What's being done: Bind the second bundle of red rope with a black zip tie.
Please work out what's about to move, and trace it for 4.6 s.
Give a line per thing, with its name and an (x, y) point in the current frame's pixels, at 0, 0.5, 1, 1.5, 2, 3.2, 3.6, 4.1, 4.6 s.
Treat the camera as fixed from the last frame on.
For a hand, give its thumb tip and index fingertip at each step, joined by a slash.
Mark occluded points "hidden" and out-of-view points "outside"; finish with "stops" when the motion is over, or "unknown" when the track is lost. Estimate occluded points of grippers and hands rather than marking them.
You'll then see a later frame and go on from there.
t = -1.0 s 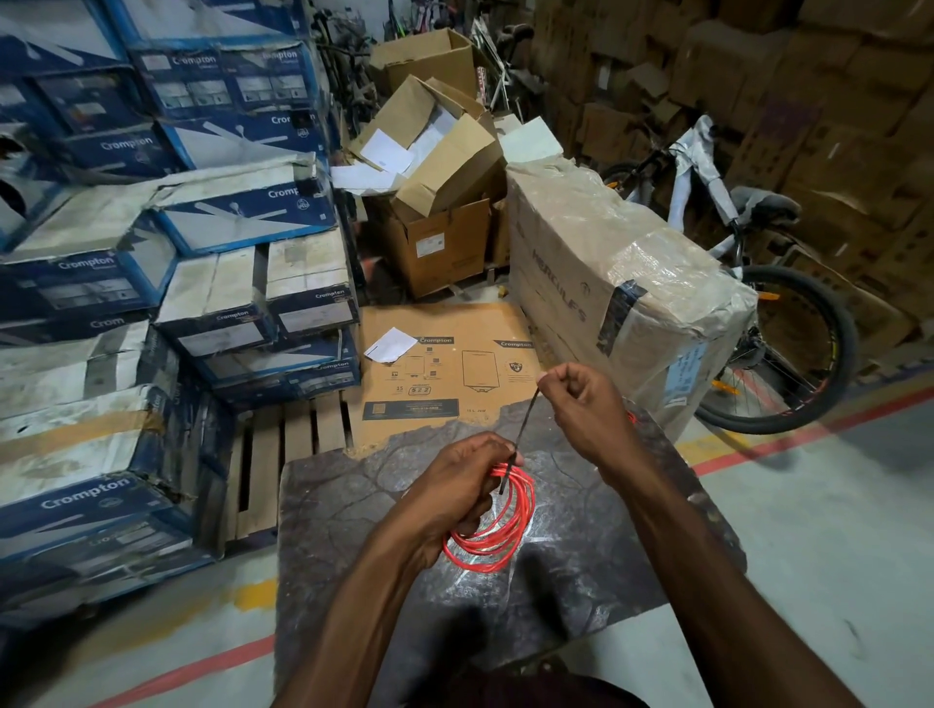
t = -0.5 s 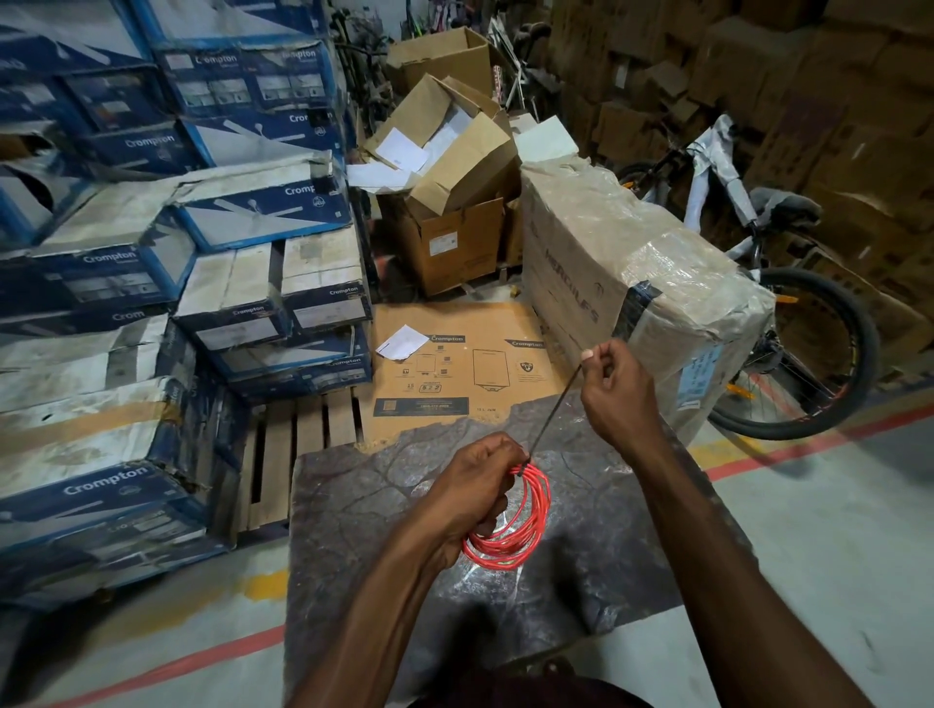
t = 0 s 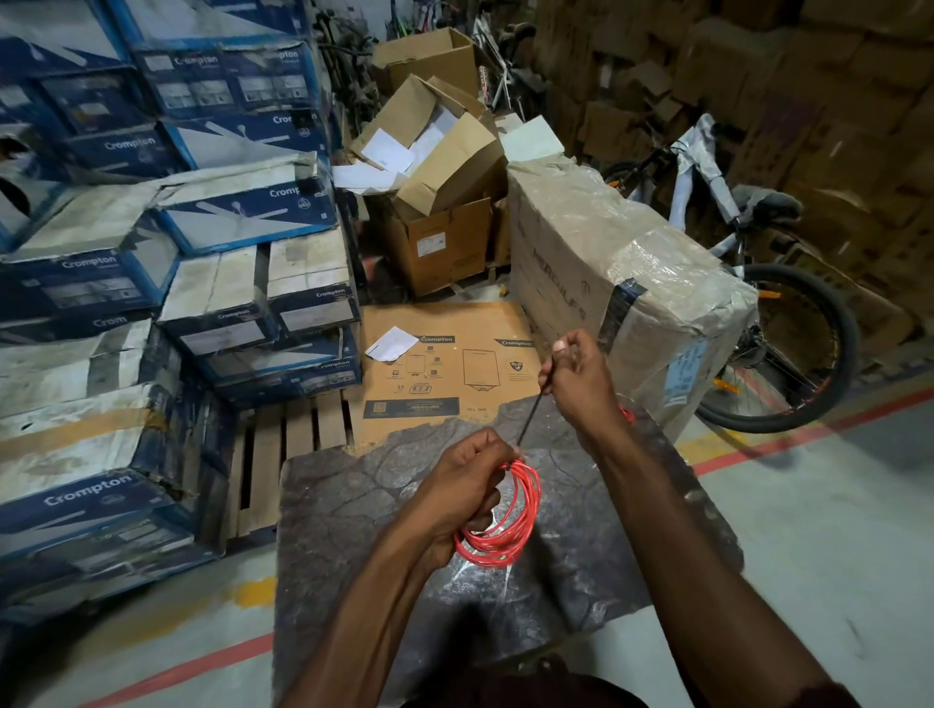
coiled red rope bundle: (499, 514) (502, 509) (509, 510) (530, 491) (542, 448) (559, 432) (557, 433) (560, 428) (560, 423)
black zip tie: (531, 412) (526, 404) (536, 402) (547, 396) (537, 382) (560, 395) (563, 396) (570, 385) (572, 379)
left hand: (513, 451)/(499, 464) (510, 449)/(501, 461) (519, 451)/(505, 459) (516, 442)/(519, 448) (527, 416)/(539, 406) (549, 409)/(550, 420) (544, 415)/(539, 417) (542, 408)/(538, 402) (553, 393)/(526, 389)
right hand: (563, 348)/(553, 355) (562, 338)/(540, 347) (553, 351)/(539, 359) (578, 351)/(562, 356) (560, 414)/(552, 413) (570, 408)/(572, 413) (576, 415)/(574, 420) (582, 411)/(581, 426) (589, 394)/(582, 402)

